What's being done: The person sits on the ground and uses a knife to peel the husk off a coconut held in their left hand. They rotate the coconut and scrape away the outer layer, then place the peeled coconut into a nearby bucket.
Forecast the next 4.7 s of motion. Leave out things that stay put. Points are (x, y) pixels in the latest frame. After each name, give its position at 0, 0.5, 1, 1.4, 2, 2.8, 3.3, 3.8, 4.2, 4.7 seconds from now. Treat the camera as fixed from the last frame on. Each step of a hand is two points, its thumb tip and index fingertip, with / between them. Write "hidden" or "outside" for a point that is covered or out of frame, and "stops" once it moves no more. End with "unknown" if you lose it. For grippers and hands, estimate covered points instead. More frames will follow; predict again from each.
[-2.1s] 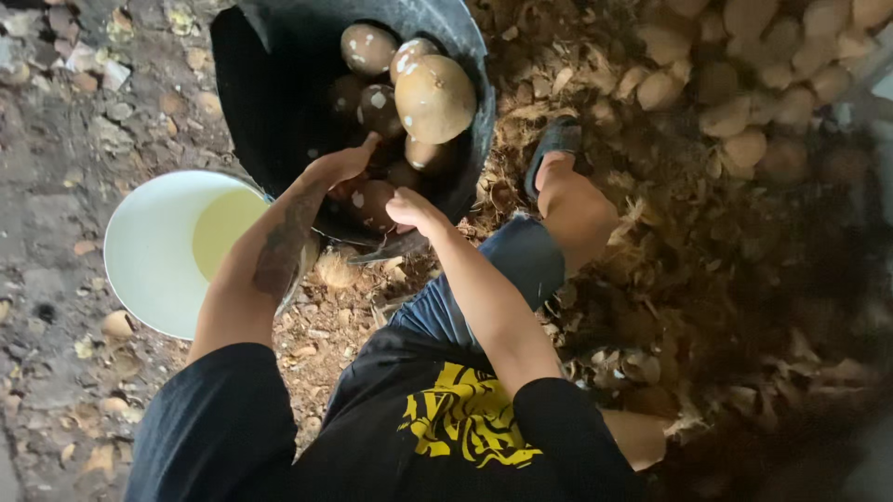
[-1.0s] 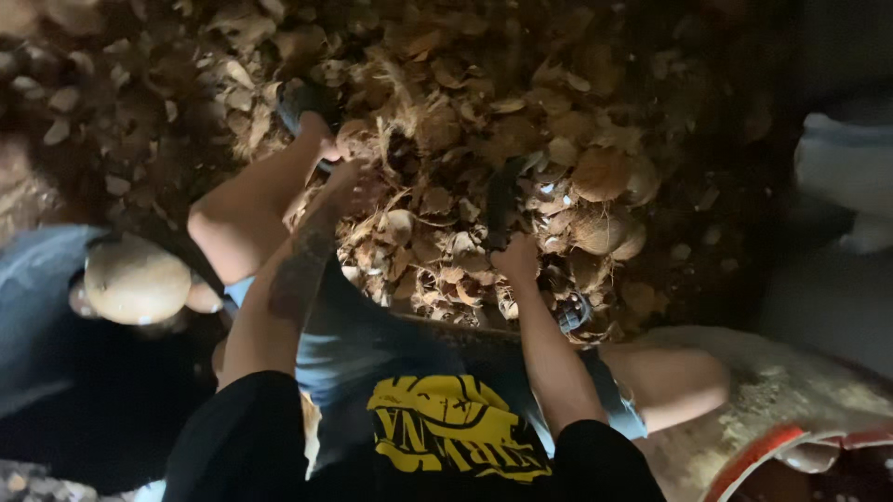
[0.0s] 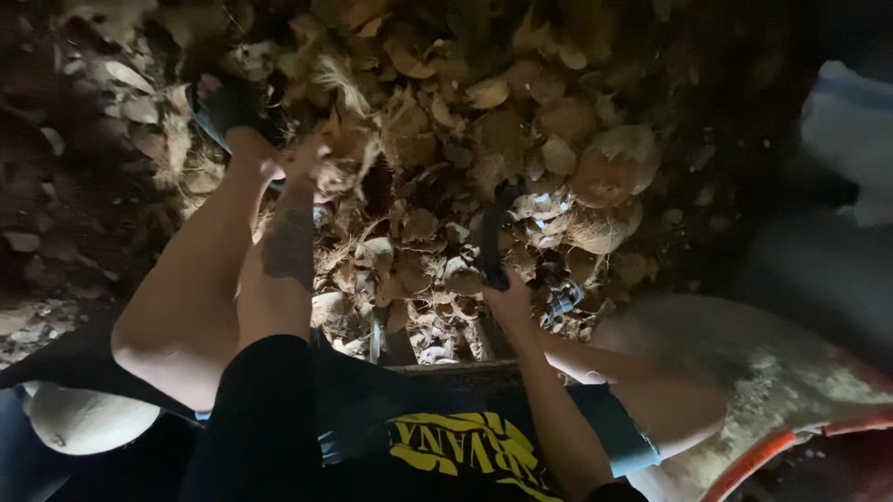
brown husked coconut: (329, 163) (357, 212) (408, 278) (413, 296) (440, 330) (420, 319) (400, 307) (398, 296) (398, 301) (408, 303)
curved knife with black handle: (493, 237) (530, 259) (585, 443) (549, 386) (533, 303) (632, 322) (509, 281) (602, 420) (456, 330) (467, 375)
left hand: (329, 110)/(337, 127) (319, 203)/(334, 193) (426, 274)/(399, 231) (430, 303)/(414, 253) (447, 352)/(450, 303) (432, 306)/(450, 277) (364, 282)/(404, 272) (376, 268)/(402, 260) (380, 280)/(401, 282) (395, 276)/(406, 288)
right hand: (480, 297)/(486, 290) (509, 301)/(517, 302) (477, 405)/(475, 380) (492, 441)/(500, 454) (483, 339)/(504, 321) (562, 380)/(560, 352) (490, 336)/(510, 308) (499, 438)/(506, 435) (459, 403)/(461, 397) (456, 430)/(466, 449)

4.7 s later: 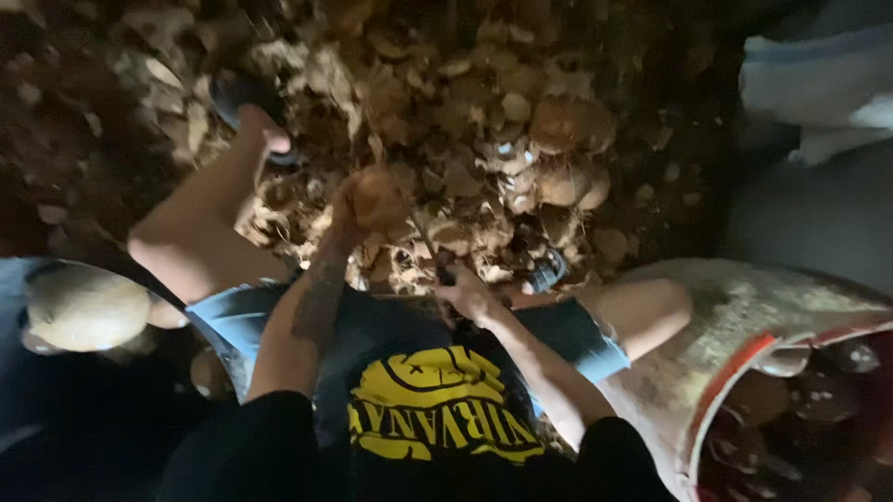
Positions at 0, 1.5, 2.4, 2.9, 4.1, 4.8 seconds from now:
curved knife with black handle: (427, 240) (419, 245) (480, 266) (447, 272) (429, 242) (450, 245)
left hand: (366, 172)/(376, 185) (363, 174)/(378, 185) (354, 173)/(373, 176) (363, 171)/(387, 171) (367, 167)/(385, 167) (359, 171)/(376, 165)
right hand: (420, 295)/(431, 317) (414, 300)/(429, 293) (437, 319)/(435, 321) (438, 311)/(445, 324) (434, 304)/(443, 314) (446, 296)/(447, 293)

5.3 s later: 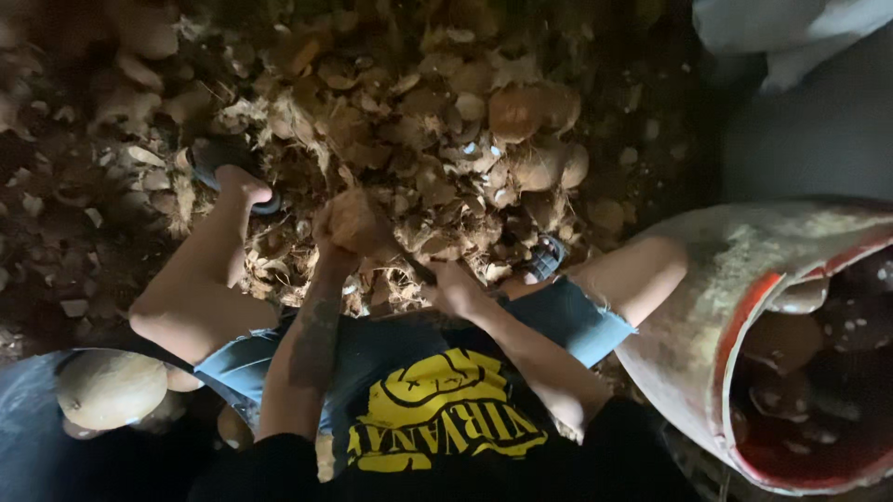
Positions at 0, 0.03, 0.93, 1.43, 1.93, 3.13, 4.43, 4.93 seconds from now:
brown husked coconut: (354, 222) (358, 220) (368, 238) (370, 224) (361, 215) (352, 217) (367, 222) (358, 215)
curved knife with black handle: (403, 252) (409, 244) (437, 261) (428, 260) (452, 254) (477, 278) (451, 245) (424, 251)
left hand: (341, 212)/(360, 200) (344, 216)/(362, 200) (369, 220)/(362, 208) (343, 200)/(371, 210) (337, 199)/(365, 211) (319, 191)/(348, 201) (337, 192)/(369, 198) (330, 206)/(361, 200)
right hand: (411, 302)/(424, 298) (414, 300)/(428, 299) (441, 344)/(437, 352) (412, 305)/(408, 288) (471, 284)/(436, 274) (425, 296)/(435, 304) (445, 290)/(450, 288) (426, 300)/(433, 297)

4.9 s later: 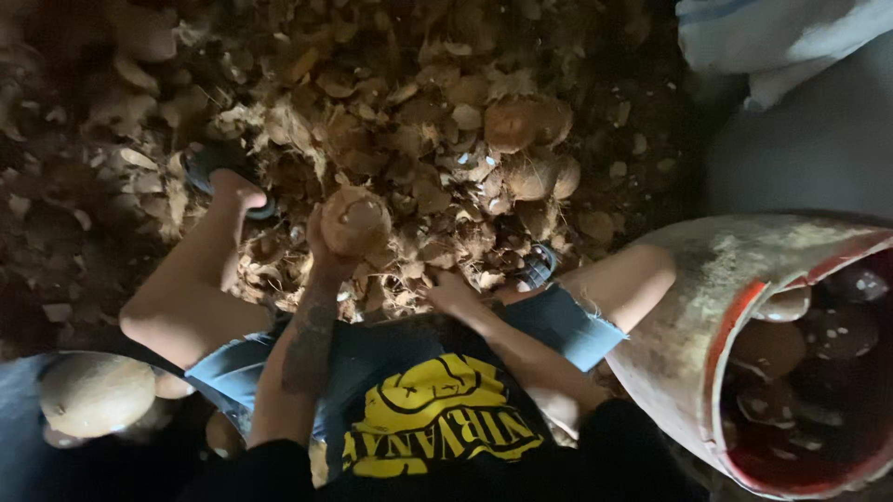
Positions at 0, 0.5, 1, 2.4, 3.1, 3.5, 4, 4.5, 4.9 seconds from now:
curved knife with black handle: (419, 261) (402, 260) (386, 245) (437, 220) (401, 243) (403, 262) (409, 251) (430, 244) (417, 218)
left hand: (327, 213)/(358, 209) (320, 205)/(350, 210) (320, 208)/(345, 210) (317, 224)/(349, 207) (342, 224)/(360, 218) (315, 203)/(338, 214) (327, 205)/(350, 204) (319, 205)/(347, 197) (321, 212)/(349, 211)
right hand: (420, 309)/(426, 307) (419, 312)/(424, 297) (423, 300)/(428, 300) (432, 286)/(441, 303) (427, 313)/(430, 311) (419, 340)/(431, 358) (420, 295)/(434, 305) (425, 300)/(424, 297) (425, 288)/(442, 311)

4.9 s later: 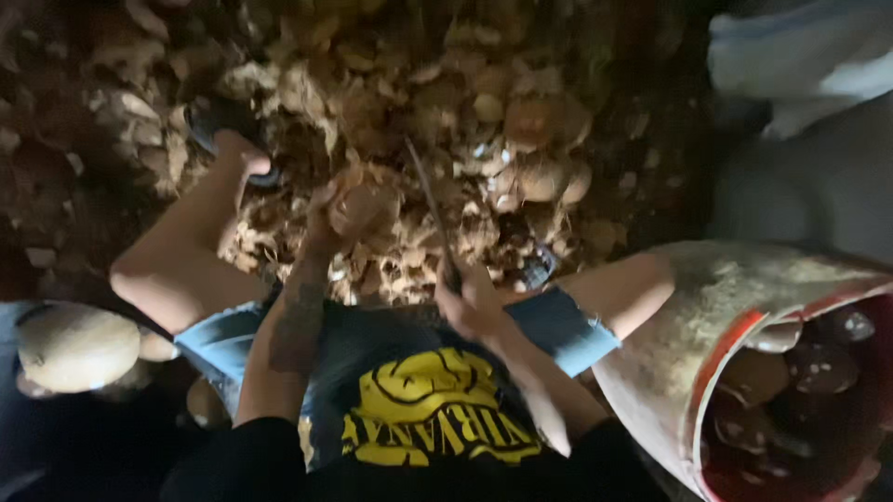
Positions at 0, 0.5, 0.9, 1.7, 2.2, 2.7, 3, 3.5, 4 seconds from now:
curved knife with black handle: (434, 212) (428, 241) (415, 241) (430, 237) (421, 253) (420, 247) (425, 219) (423, 244) (430, 254)
left hand: (335, 195)/(362, 198) (326, 193)/(341, 221) (346, 196)/(366, 199) (343, 193)/(364, 191) (347, 194)/(369, 191) (349, 194)/(359, 207) (328, 187)/(358, 185) (333, 171)/(357, 174) (325, 168)/(351, 168)
right hand: (435, 283)/(450, 308) (432, 312)/(443, 338) (429, 296)/(429, 297) (435, 304)/(433, 297) (420, 292)/(425, 293) (424, 286)/(428, 302) (432, 286)/(448, 316) (425, 302)/(435, 298) (416, 290)/(429, 293)

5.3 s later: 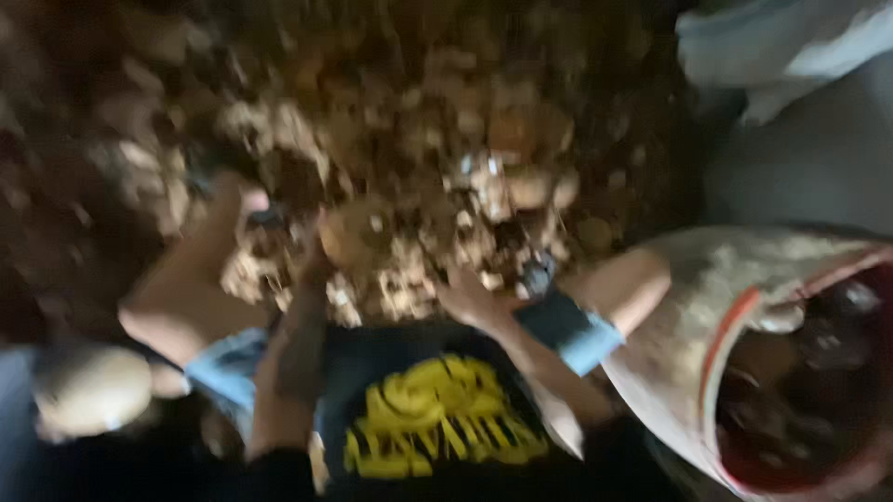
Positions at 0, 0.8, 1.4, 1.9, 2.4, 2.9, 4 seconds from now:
curved knife with black handle: (434, 255) (442, 237) (427, 246) (418, 240) (434, 266) (391, 252) (473, 261)
left hand: (315, 192)/(343, 197) (329, 212)/(356, 222) (322, 213)/(353, 209) (314, 204)/(340, 196) (307, 201)/(339, 191) (323, 216)/(346, 224) (342, 209)/(352, 206)
right hand: (436, 308)/(443, 309) (422, 290)/(436, 310) (424, 304)/(433, 335) (435, 303)/(431, 298) (438, 308)/(433, 300) (406, 308)/(413, 296) (419, 293)/(436, 315)

